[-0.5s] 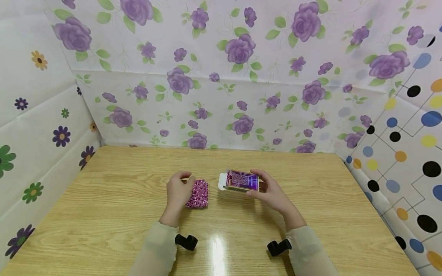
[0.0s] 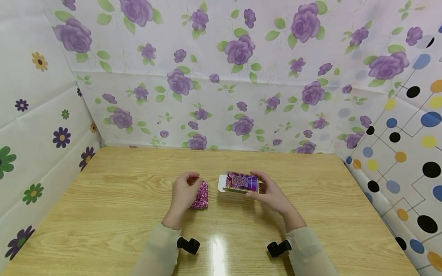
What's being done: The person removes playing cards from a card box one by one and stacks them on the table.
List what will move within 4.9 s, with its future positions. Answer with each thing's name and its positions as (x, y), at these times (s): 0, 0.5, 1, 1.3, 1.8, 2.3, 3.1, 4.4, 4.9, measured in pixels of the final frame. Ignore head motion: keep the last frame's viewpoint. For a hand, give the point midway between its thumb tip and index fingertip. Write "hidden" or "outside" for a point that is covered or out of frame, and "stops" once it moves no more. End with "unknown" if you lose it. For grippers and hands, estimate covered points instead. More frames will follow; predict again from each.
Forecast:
left hand: (199, 176) (207, 178) (210, 178) (213, 179) (215, 180) (217, 182) (220, 184) (218, 184) (215, 183)

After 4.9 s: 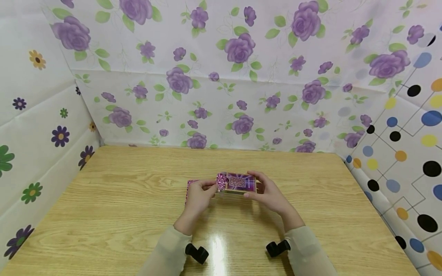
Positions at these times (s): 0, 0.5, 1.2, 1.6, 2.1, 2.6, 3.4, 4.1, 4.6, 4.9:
pink patterned playing card: (222, 182) (221, 181) (220, 179) (220, 179) (218, 178) (218, 178) (215, 177) (213, 175) stops
left hand: (215, 182) (214, 182) (211, 180) (209, 179) (207, 178) (205, 177) (200, 175) (197, 173) stops

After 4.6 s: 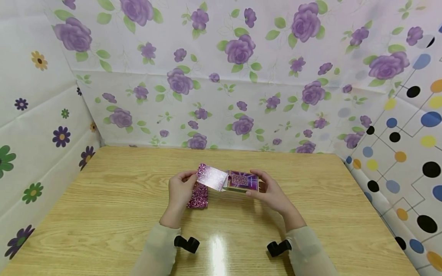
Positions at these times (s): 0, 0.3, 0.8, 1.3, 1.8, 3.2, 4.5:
pink patterned playing card: (212, 177) (210, 178) (208, 180) (206, 182) (205, 183) (197, 188) (197, 192)

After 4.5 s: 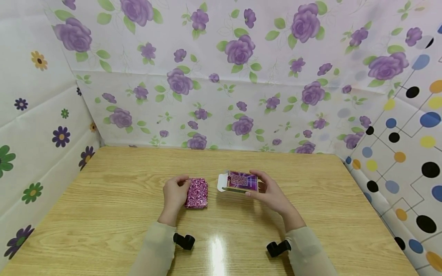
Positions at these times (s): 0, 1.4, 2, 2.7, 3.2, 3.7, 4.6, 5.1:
left hand: (188, 178) (187, 179) (187, 181) (187, 182) (188, 177) (197, 175) (215, 176) (220, 177)

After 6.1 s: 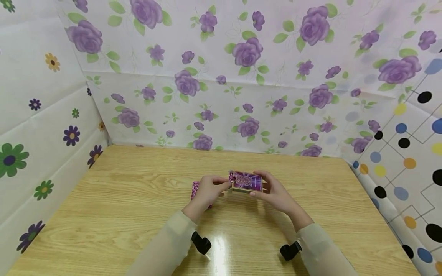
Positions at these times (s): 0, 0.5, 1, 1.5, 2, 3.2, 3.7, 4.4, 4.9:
pink patterned playing card: (231, 179) (231, 180) (230, 181) (229, 181) (228, 181) (227, 181) (226, 179) (223, 179) (221, 181)
left hand: (228, 181) (225, 181) (223, 180) (220, 180) (218, 179) (215, 179) (212, 177) (208, 175) (206, 173)

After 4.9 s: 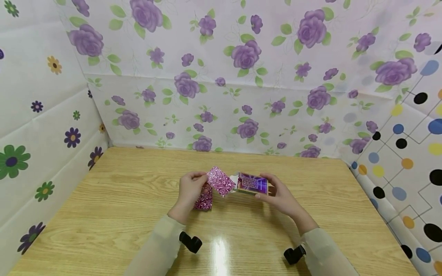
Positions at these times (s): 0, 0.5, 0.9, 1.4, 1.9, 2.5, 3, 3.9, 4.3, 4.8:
pink patterned playing card: (220, 182) (217, 185) (215, 185) (212, 187) (210, 187) (207, 188) (205, 189) (203, 192) stops
left hand: (206, 174) (203, 174) (203, 174) (201, 173) (200, 174) (199, 175) (198, 176) (196, 179) (194, 182) (194, 185)

